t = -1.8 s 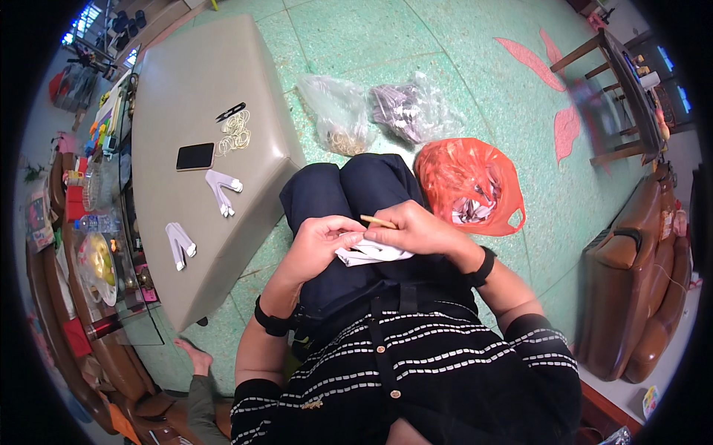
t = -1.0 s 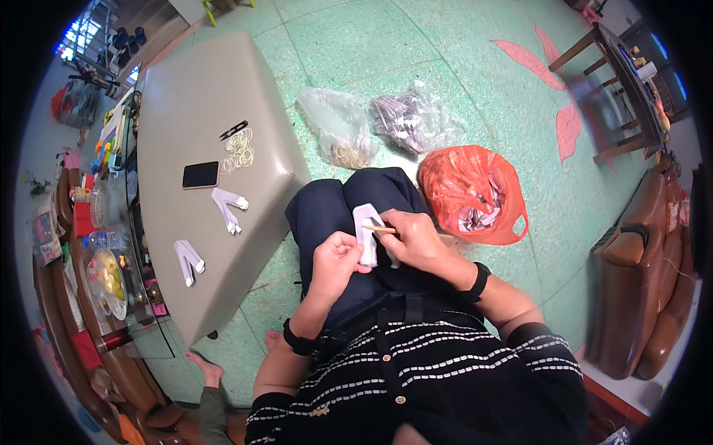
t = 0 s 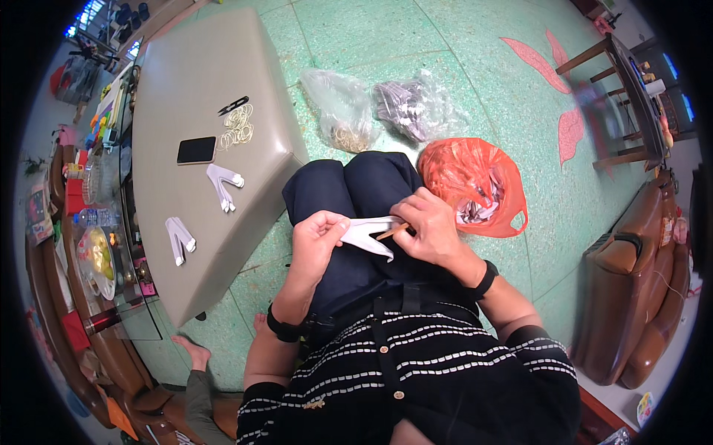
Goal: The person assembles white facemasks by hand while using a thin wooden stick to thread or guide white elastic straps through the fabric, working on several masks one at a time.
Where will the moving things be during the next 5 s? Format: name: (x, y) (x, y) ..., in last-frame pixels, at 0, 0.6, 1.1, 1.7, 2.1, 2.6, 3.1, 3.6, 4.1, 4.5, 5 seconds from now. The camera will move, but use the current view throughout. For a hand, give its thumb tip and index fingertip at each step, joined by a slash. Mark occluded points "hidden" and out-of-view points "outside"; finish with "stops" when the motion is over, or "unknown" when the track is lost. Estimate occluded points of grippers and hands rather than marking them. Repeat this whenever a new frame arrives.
thin wooden stick: (396, 230) (407, 263) (425, 261) (432, 264) (437, 253) (444, 240) (443, 233) (433, 229) (418, 233) (406, 255) (400, 257)
white V-shaped fabric piece: (367, 233) (373, 253) (381, 267) (381, 272) (381, 259) (382, 256) (378, 260) (370, 262) (363, 259) (359, 264) (367, 271)
left hand: (348, 223)/(350, 222) (357, 242)/(362, 236) (363, 258)/(369, 253) (364, 261)/(368, 257) (355, 254)/(360, 253) (362, 252)/(366, 247) (367, 248)/(369, 244) (370, 252)/(374, 248) (372, 249)/(374, 247) (371, 253)/(371, 254) (368, 251)/(361, 249)
right hand: (397, 222)/(398, 216) (396, 248)/(390, 238) (405, 271)/(399, 259) (410, 266)/(405, 256) (407, 255)/(413, 239) (412, 245)/(419, 245) (406, 244)/(416, 246) (397, 249)/(405, 250) (389, 247)/(395, 247) (388, 259)/(397, 258) (385, 259)/(389, 260)

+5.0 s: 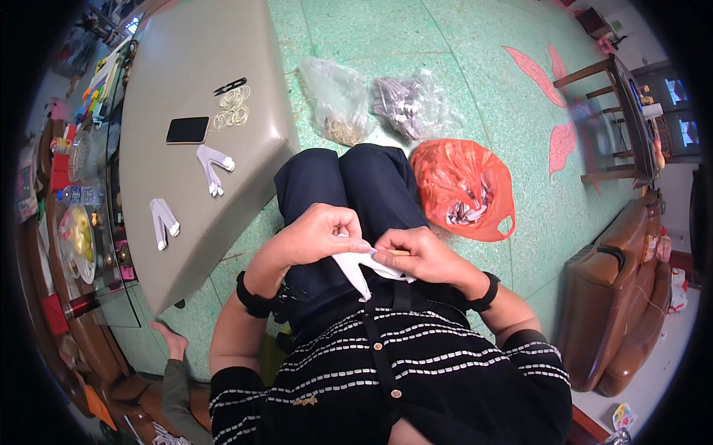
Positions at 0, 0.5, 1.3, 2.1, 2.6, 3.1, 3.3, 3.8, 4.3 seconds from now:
thin wooden stick: (396, 253) (421, 196) (400, 216) (412, 213) (406, 206) (399, 202) (401, 200) (411, 213) (411, 211)
white V-shaped fabric piece: (361, 265) (375, 220) (367, 201) (377, 211) (374, 213) (371, 213) (373, 213) (381, 215) (381, 229)
left hand: (364, 244)/(356, 242) (362, 224)/(367, 231) (360, 206)/(359, 201) (370, 217)/(364, 208) (369, 218)/(364, 218) (369, 216)/(363, 217) (369, 215)/(360, 205) (370, 219)/(381, 224) (371, 248)/(380, 242)
right hand: (381, 254)/(384, 255) (390, 209)/(379, 203) (384, 215)/(394, 196) (380, 210)/(386, 212) (381, 214)/(387, 216) (379, 215)/(389, 217) (382, 210)/(389, 196) (380, 207)/(383, 207) (381, 221)/(389, 218)

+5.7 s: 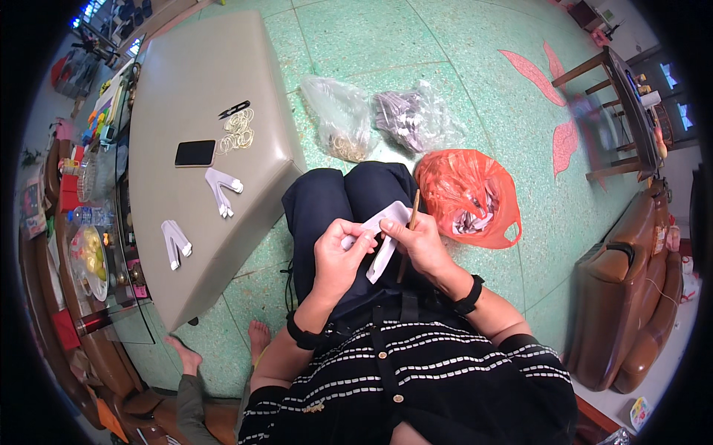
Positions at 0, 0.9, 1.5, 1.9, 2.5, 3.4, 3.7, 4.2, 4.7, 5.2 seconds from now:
thin wooden stick: (409, 234) (413, 235) (411, 235) (417, 215) (413, 240) (411, 245) (411, 244) (413, 245) (397, 234) (402, 232)
white V-shaped fabric piece: (383, 227) (394, 218) (390, 223) (390, 228) (369, 232) (363, 243) (363, 242) (361, 242) (359, 246) (352, 236)
left hand: (369, 235)/(366, 234) (365, 226)/(360, 213) (363, 225)/(357, 223) (369, 237)/(369, 231) (368, 230)/(370, 231) (364, 242)/(370, 239) (365, 243)/(369, 241) (365, 242)/(368, 243) (356, 235)/(366, 241) (361, 236)/(367, 235)
right hand: (384, 221)/(386, 229) (393, 214)/(392, 217) (387, 217)/(386, 220) (386, 220)/(388, 224) (383, 243)/(385, 247) (386, 247)/(384, 253) (386, 249)/(384, 254) (385, 251)/(383, 251) (376, 249)/(387, 254) (380, 248)/(387, 251)

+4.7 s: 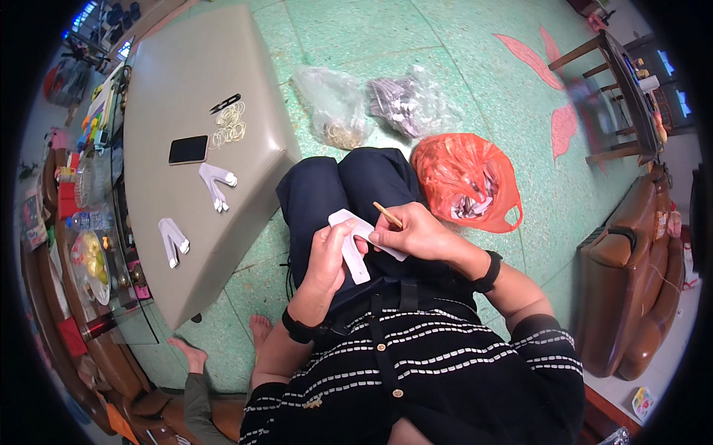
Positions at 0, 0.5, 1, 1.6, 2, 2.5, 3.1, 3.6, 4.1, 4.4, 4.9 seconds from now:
thin wooden stick: (393, 220) (398, 218) (402, 214) (392, 222) (390, 242) (509, 184) hidden hidden hidden hidden (475, 196)
white V-shaped fabric piece: (355, 234) (348, 224) (343, 213) (344, 218) (329, 234) (198, 196) (205, 191) (213, 194) (228, 179) (221, 188) hidden
stack of white fabric pieces: (216, 182) (216, 182) (216, 182) (216, 182) (216, 182) (216, 182) (216, 182) (218, 188) (230, 174) (222, 183) (211, 181)
left hand: (352, 223)/(362, 229) (356, 223)/(363, 223) (358, 220)/(360, 220) (342, 204)/(351, 206) (306, 218)/(327, 204) (188, 188)/(186, 185) (188, 189)/(195, 198) (214, 186)/(210, 190) (231, 182)/(222, 175) (229, 182)/(221, 174) (202, 185)/(183, 179)
right hand: (372, 237)/(385, 241) (376, 235)/(384, 238) (376, 227)/(381, 223) (377, 232)/(383, 241) (366, 225)/(368, 242) (496, 186)/(495, 190) (481, 217)/(477, 221) (487, 215)/(486, 219) (491, 209)/(492, 213) (504, 203)/(503, 207) (456, 182)/(454, 180)

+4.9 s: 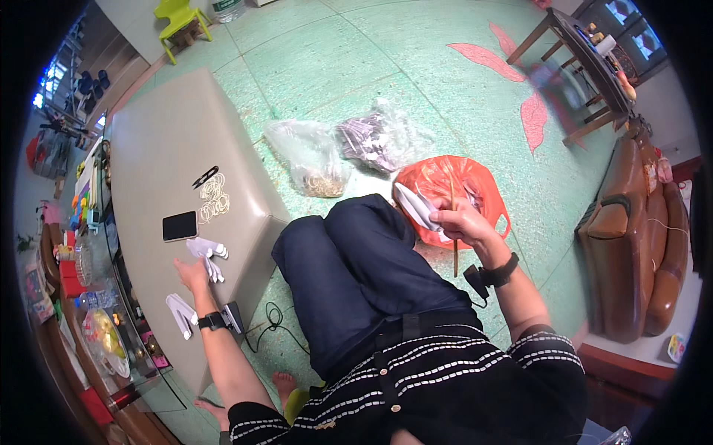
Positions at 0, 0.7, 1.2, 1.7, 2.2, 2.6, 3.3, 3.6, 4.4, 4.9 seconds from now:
thin wooden stick: (455, 225) (400, 234) (404, 255) (369, 253) (366, 259) (364, 257) (365, 259) (365, 257) (375, 251) (390, 254)
white V-shaped fabric piece: (419, 208) (354, 252) (360, 253) (348, 255) (346, 254) (344, 254) (346, 253) (349, 253) (371, 287) (357, 272)
left hand: (199, 258)/(180, 254) (335, 240)/(337, 233) (337, 248)/(342, 243) (329, 248)/(333, 241) (322, 255)/(326, 249) (322, 251)/(327, 245) (324, 250)/(329, 244) (327, 251)/(331, 248) (351, 266)/(348, 265) (351, 266)/(351, 253)
right hand: (434, 216)/(432, 214) (393, 239)/(390, 242) (373, 253)/(381, 253) (362, 252)/(368, 254) (357, 267)/(368, 267) (354, 262)/(363, 261) (364, 261)/(371, 263) (367, 254)/(371, 260) (361, 264)/(364, 267) (363, 251)/(366, 254)

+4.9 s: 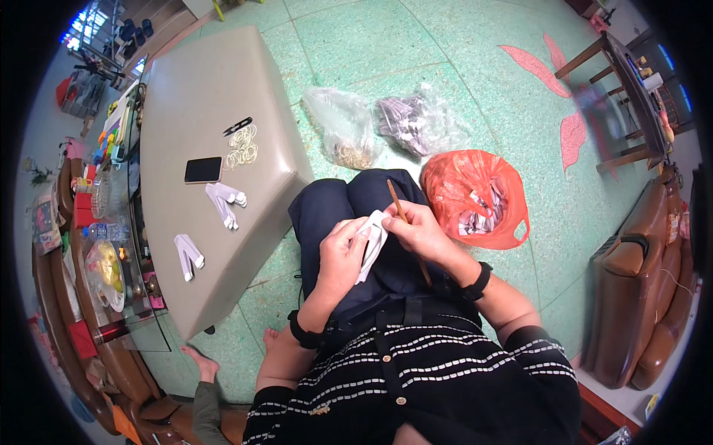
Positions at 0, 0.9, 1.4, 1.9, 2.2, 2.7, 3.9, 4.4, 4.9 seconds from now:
white V-shaped fabric piece: (371, 239) (378, 249) (378, 255) (379, 253) (382, 257) (377, 251) (379, 250) (369, 236) (372, 244)
left hand: (366, 233)/(369, 219) (370, 242)/(376, 228) (373, 238)/(374, 232) (369, 242)/(371, 235) (368, 244)/(370, 240) (364, 243)/(361, 227) (360, 243)/(366, 237) stops
right hand: (382, 219)/(383, 224) (393, 226)/(391, 227) (389, 232)/(390, 230) (395, 233)/(392, 232) (396, 235)/(398, 234) (396, 249)/(395, 246) (388, 230)/(389, 233) (384, 235)/(388, 228) (381, 241)/(384, 234)

